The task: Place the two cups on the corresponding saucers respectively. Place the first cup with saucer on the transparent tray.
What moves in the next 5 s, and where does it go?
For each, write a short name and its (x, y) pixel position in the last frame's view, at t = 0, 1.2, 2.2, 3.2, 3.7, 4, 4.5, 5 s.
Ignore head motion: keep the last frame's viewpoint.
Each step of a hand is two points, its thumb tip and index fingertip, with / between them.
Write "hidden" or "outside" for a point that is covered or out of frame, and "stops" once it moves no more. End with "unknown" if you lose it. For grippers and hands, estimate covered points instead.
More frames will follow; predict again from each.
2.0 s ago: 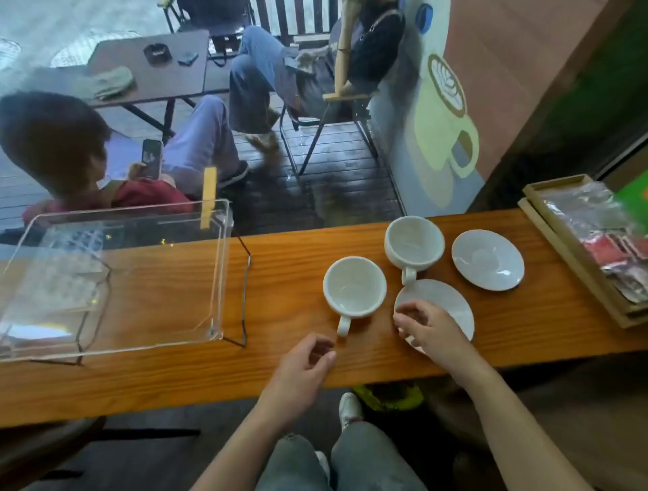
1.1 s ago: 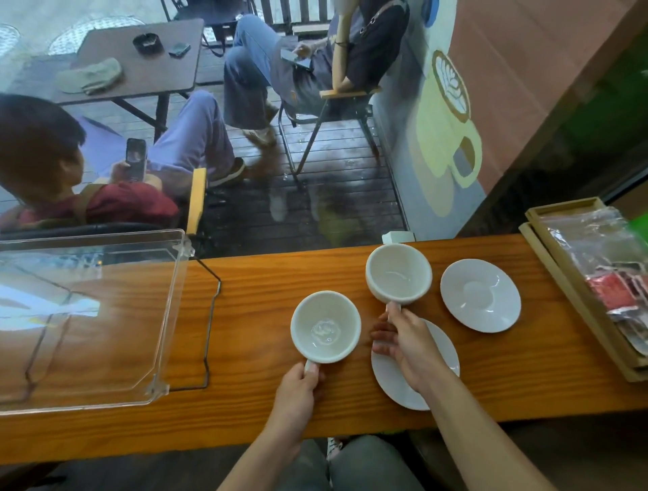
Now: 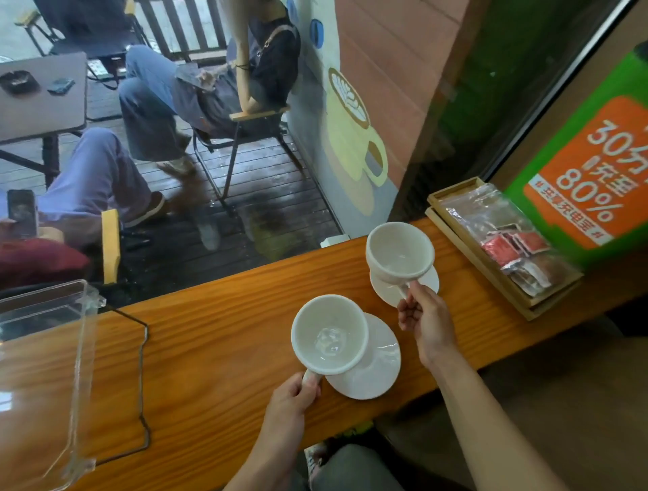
white cup: (330, 335) (363, 349) (362, 349) (203, 312) outside outside outside outside
white cup: (400, 253) (417, 268) (409, 266) stops
white saucer: (361, 356) (361, 356) (360, 358) (216, 326) outside outside outside outside
left hand: (309, 364)/(318, 393) (343, 372)/(354, 395) (339, 337)/(313, 332) (147, 330)/(173, 322) outside outside outside outside
right hand: (411, 279)/(405, 302) (429, 292)/(418, 308) (392, 339)/(389, 341) (241, 283)/(242, 291) outside outside outside outside

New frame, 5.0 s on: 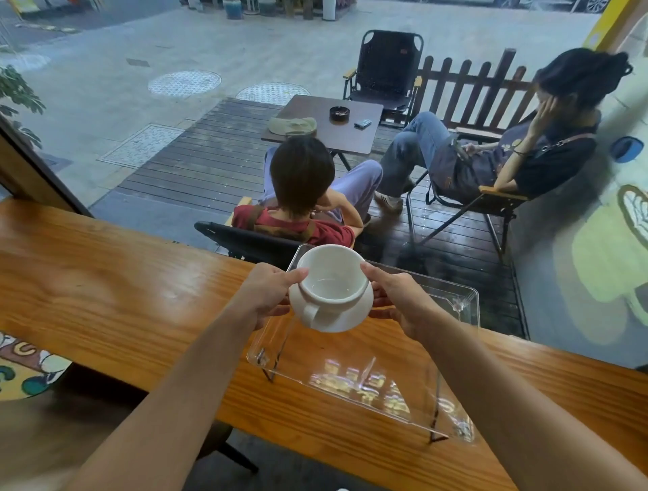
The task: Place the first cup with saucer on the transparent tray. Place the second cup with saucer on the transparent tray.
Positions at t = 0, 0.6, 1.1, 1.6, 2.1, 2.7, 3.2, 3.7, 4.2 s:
white cup: outside outside outside outside outside outside outside outside (500, 298)
white saucer: outside outside outside outside outside outside outside outside (477, 318)
left hand: (308, 269)/(306, 278) (306, 267)/(299, 282) (434, 283)/(411, 264) outside outside outside outside outside (464, 273)/(452, 281)
right hand: (358, 261)/(355, 282) (363, 257)/(360, 283) (514, 329)/(516, 312) outside outside outside outside outside (540, 284)/(510, 314)

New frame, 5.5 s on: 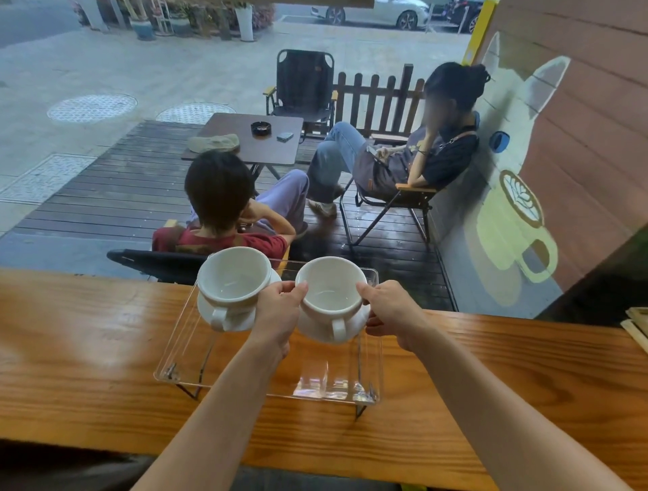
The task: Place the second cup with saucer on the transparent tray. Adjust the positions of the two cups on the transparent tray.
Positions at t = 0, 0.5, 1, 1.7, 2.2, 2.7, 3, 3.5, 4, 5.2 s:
white cup: (331, 290) (328, 288) (329, 288) (324, 289) (322, 289) (321, 287) (320, 287) (280, 282) stops
white saucer: (331, 309) (326, 306) (327, 306) (318, 306) (315, 304) (313, 303) (311, 303) (273, 300) stops
left hand: (305, 280)/(301, 281) (308, 286)/(296, 274) (207, 321)/(203, 300) (191, 360)/(176, 333) (189, 370)/(179, 342) stops
right hand: (358, 281)/(356, 299) (353, 283)/(358, 299) (357, 285)/(356, 285) (362, 292)/(363, 283) (356, 287)/(351, 302) (355, 292)/(347, 302) (355, 289)/(348, 303) (306, 261)/(299, 262) (258, 277)/(259, 283) (254, 317)/(256, 320)

